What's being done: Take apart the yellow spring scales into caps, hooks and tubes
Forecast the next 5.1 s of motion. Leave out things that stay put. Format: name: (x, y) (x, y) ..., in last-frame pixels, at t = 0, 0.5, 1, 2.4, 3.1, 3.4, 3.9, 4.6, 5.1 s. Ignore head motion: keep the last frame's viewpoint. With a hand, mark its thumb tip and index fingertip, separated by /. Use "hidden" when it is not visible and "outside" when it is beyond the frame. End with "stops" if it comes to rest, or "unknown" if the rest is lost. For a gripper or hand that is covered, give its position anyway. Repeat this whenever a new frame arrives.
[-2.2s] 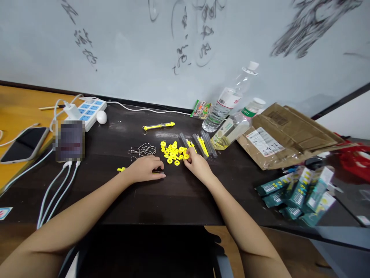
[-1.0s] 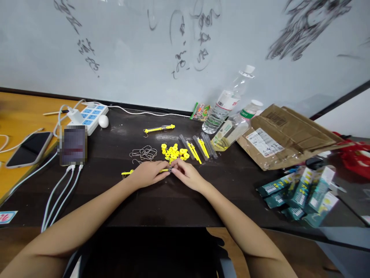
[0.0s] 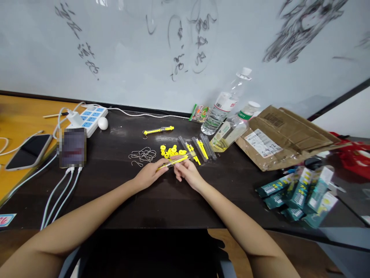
clear plastic tube: (184, 158) (200, 145) (205, 145) (205, 145) hidden hidden hidden hidden hidden
metal hook: hidden hidden (148, 189) hidden (139, 195) (139, 194) hidden hidden hidden
left hand: (168, 168)/(171, 162) (167, 167)/(169, 171) (167, 168)/(168, 172) (166, 165)/(164, 171) (165, 167)/(168, 166) (165, 168)/(166, 167) (167, 169)/(169, 169) (165, 170)/(168, 167) (164, 169)/(168, 166)
right hand: (176, 162)/(174, 160) (196, 150)/(199, 149) (182, 146)/(183, 141) (179, 158)/(177, 158) (175, 168)/(175, 164) (175, 166)/(175, 163) (171, 166)/(173, 171) (170, 167)/(175, 175) (168, 168)/(170, 171)

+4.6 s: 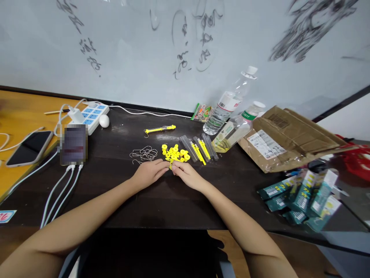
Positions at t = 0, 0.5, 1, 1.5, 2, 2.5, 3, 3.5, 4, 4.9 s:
yellow spring scale (inner rod with spring): (162, 168) (161, 167) (160, 169) (160, 168) (161, 167) (161, 166) (158, 165) (159, 168) (163, 157) (164, 165)
metal hook: hidden hidden hidden hidden hidden hidden hidden (154, 179) (179, 160) hidden
yellow end cap: hidden hidden hidden hidden hidden hidden hidden (163, 178) (173, 159) hidden
left hand: (167, 169)/(169, 167) (166, 168)/(169, 166) (166, 170)/(166, 170) (166, 168)/(167, 167) (166, 169)/(169, 167) (166, 169)/(169, 166) (165, 166)/(167, 164) (158, 153)/(156, 157) (157, 149)/(153, 153) (169, 168)/(170, 168)
right hand: (171, 167)/(176, 175) (169, 167)/(171, 171) (170, 170)/(172, 174) (170, 169)/(173, 170) (170, 169)/(173, 171) (170, 168)/(176, 171) (179, 155)/(186, 161) (181, 158)/(178, 153) (179, 157)/(176, 160) (170, 166)/(176, 174)

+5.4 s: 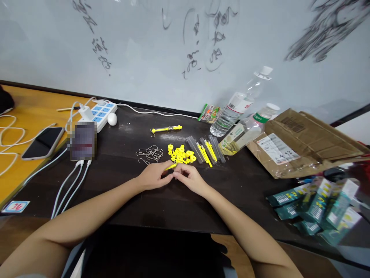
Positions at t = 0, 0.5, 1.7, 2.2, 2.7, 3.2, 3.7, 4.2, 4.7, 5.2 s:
yellow spring scale (inner rod with spring): (171, 168) (171, 170) (171, 173) (173, 172) (172, 175) (173, 177) (176, 184) (164, 174) (165, 174) (163, 178)
metal hook: hidden hidden hidden hidden hidden hidden (174, 172) (158, 153) hidden hidden
left hand: (173, 175)/(172, 173) (179, 185)/(167, 176) (178, 180)/(176, 180) (178, 175)/(180, 178) (179, 186)/(180, 178) (178, 186)/(177, 179) (182, 190)/(175, 187) (174, 163)/(175, 169) (172, 161)/(174, 163) (173, 164)/(173, 163)
right hand: (173, 172)/(177, 177) (171, 172)/(177, 175) (176, 168)/(177, 176) (177, 166)/(179, 175) (177, 166)/(175, 176) (175, 166)/(175, 176) (178, 162)/(180, 173) (160, 152)/(163, 158) (171, 172)/(167, 161) (165, 179)/(161, 177)

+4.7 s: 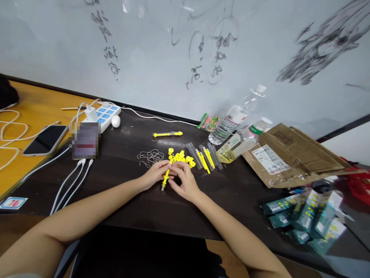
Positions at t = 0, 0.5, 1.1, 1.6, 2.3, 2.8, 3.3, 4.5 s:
yellow spring scale (inner rod with spring): (166, 178) (164, 181) (177, 175) (172, 172) (157, 151) (152, 153) (151, 152) (146, 157)
yellow end cap: (166, 178) (166, 177) (176, 167) (173, 178) (184, 169) hidden hidden hidden
left hand: (174, 165)/(175, 167) (174, 168)/(174, 168) (177, 173)/(174, 169) (173, 160)/(168, 162) (161, 153)/(161, 144) (157, 153)/(157, 149) (156, 153)/(155, 151) (178, 132)/(176, 131)
right hand: (172, 176)/(169, 165) (166, 182)/(162, 180) (177, 170)/(175, 172) (175, 172)/(176, 173) (182, 165)/(188, 169) (181, 163)/(183, 163) stops

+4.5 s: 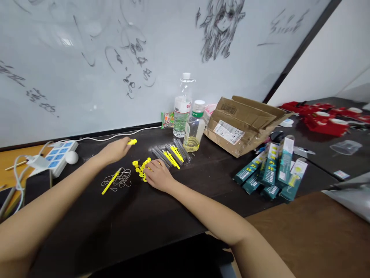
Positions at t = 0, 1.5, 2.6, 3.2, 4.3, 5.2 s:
yellow spring scale: (121, 148) (125, 202) (121, 198) (123, 199) stops
left hand: (131, 146)/(131, 146) (144, 197)/(142, 193) (139, 193)/(137, 195) (143, 194)/(140, 188) (143, 194)/(140, 189) (143, 196)/(138, 195)
right hand: (146, 175)/(145, 174) (140, 187)/(145, 194) (137, 189)/(141, 190) (137, 185)/(144, 193) (137, 184)/(145, 194) (139, 187)/(145, 193)

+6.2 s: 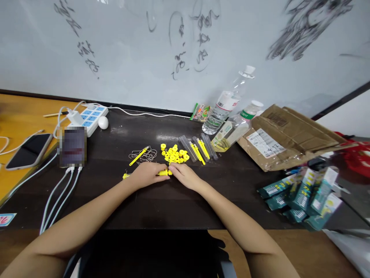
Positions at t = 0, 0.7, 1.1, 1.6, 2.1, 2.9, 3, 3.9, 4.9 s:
left hand: (169, 178)/(164, 174) (169, 176)/(165, 172) stops
right hand: (168, 169)/(172, 175) (168, 171)/(172, 171) (169, 169)/(171, 173) (170, 167)/(171, 168) (169, 170)/(172, 168) (170, 170)/(170, 165) (170, 171)/(170, 166) (170, 169)/(172, 166) (170, 166)/(169, 165)

